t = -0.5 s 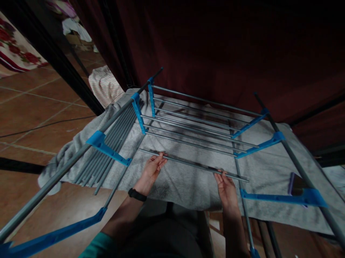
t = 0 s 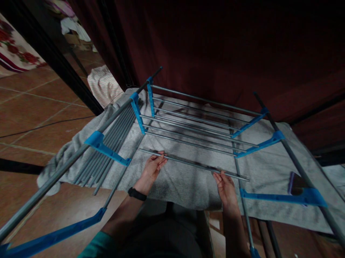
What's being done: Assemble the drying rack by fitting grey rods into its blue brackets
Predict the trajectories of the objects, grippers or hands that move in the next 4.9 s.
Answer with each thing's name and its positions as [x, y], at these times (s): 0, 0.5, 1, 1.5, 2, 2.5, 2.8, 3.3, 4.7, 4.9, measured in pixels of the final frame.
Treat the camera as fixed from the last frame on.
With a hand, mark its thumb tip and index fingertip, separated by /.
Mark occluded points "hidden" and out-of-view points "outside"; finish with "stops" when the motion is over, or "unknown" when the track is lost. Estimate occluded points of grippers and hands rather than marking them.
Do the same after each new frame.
grey metal rod: [192, 163] [193, 164] [193, 165] [189, 164] [187, 163] [183, 157] [183, 156] [186, 159] [179, 160] [179, 160]
left hand: [165, 155]/[162, 154] [167, 157]/[165, 155] [171, 159]/[167, 157] [174, 160]/[171, 158] [176, 158]/[173, 157] [179, 155]/[175, 153] [180, 155]/[176, 151] [179, 156]/[175, 155] [182, 162]/[181, 162] [184, 162]/[184, 166]
right hand: [222, 174]/[223, 176] [222, 174]/[223, 176] [221, 175]/[223, 176] [218, 174]/[219, 176] [215, 174]/[216, 174] [218, 173]/[217, 173] [218, 174]/[218, 173] [213, 173]/[213, 171] [197, 167]/[198, 167] [198, 168]/[198, 167]

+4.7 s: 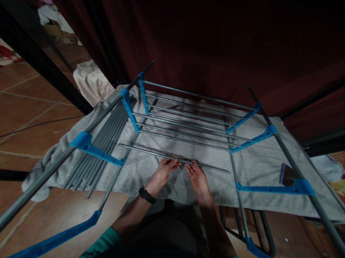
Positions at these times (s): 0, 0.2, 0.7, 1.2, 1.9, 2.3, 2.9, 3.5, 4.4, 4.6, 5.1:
grey metal rod: [175, 158] [175, 158] [175, 158] [175, 158] [179, 158] [177, 158] [174, 157] [169, 152] [146, 133] [138, 125] [141, 100]
left hand: [178, 160]/[177, 160] [180, 160]/[180, 164] [184, 164]/[184, 168] [180, 172]/[186, 171] [180, 172]/[184, 171] [182, 169]/[185, 167] [176, 158]/[176, 159] [179, 157]/[179, 156] [182, 155]/[180, 151] [181, 155]/[181, 150] [182, 159]/[182, 154]
right hand: [194, 164]/[194, 164] [194, 165]/[194, 164] [195, 164]/[194, 165] [196, 165]/[195, 166] [197, 165]/[196, 165] [198, 166]/[197, 165] [197, 165]/[196, 164] [216, 171]/[216, 171] [208, 171]/[206, 169] [201, 170]/[200, 168] [185, 173]/[186, 171]

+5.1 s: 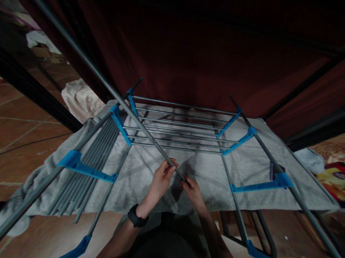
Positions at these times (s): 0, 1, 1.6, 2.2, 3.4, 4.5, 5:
grey metal rod: [132, 115] [198, 99] [199, 154] [181, 169] [178, 169] [181, 168] [181, 167]
left hand: [175, 167]/[175, 163] [166, 170]/[169, 166] [151, 172]/[155, 167] [146, 176]/[151, 172] [137, 171]/[138, 169] [139, 168]/[136, 162] [138, 167]/[137, 164]
right hand: [180, 182]/[180, 179] [180, 180]/[178, 175] [201, 169]/[199, 167] [218, 169]/[219, 168] [224, 170]/[224, 173] [222, 169]/[223, 172] [220, 170]/[221, 172]

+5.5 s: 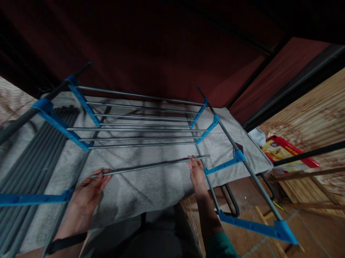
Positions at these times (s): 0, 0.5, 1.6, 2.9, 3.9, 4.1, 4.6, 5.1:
grey metal rod: [156, 165] [162, 163] [165, 163] [163, 164] [157, 165] [156, 165] [153, 165] [149, 166]
left hand: [103, 177]/[101, 173] [110, 176]/[108, 171] [115, 175]/[114, 171] [116, 173]/[114, 170] [121, 170]/[118, 170] [123, 170]/[120, 169] [119, 170]/[116, 169] [120, 168]/[118, 169]
right hand: [193, 160]/[195, 159] [193, 160]/[195, 159] [192, 160]/[194, 158] [188, 163]/[189, 162] stops

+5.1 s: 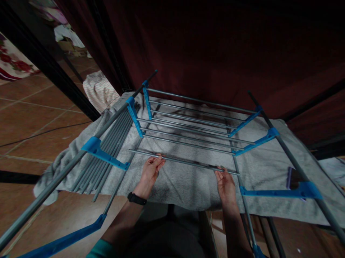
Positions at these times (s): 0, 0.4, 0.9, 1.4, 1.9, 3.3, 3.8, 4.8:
grey metal rod: [184, 162] [181, 161] [179, 161] [177, 159] [175, 156] [150, 138] [149, 136] [144, 126]
left hand: [163, 157]/[160, 157] [161, 156]/[158, 157] [165, 157]/[162, 158] [169, 158]/[165, 157] [171, 155]/[167, 153] [178, 153]/[176, 148] [179, 154]/[176, 149] [182, 158]/[179, 152]
right hand: [225, 171]/[225, 171] [224, 171]/[226, 174] [225, 171]/[225, 170] [226, 171]/[226, 172] [230, 176]/[233, 175] [212, 174]/[211, 171] [211, 172]/[207, 180] [197, 176]/[197, 179]

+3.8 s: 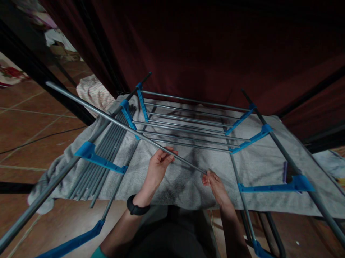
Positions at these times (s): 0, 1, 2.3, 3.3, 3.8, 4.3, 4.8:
grey metal rod: [144, 138] [139, 129] [140, 124] [142, 110] [209, 109] [207, 145] [194, 161]
left hand: [175, 155]/[172, 150] [178, 159]/[176, 153] [182, 169]/[179, 163] [180, 174]/[180, 166] [166, 171]/[171, 166] [143, 174]/[155, 163] [137, 174]/[149, 165]
right hand: [209, 171]/[205, 179] [195, 176]/[195, 178] [188, 175]/[186, 180] [186, 178]/[185, 177] [207, 168]/[206, 166] [224, 159]/[223, 153] [231, 157]/[229, 154]

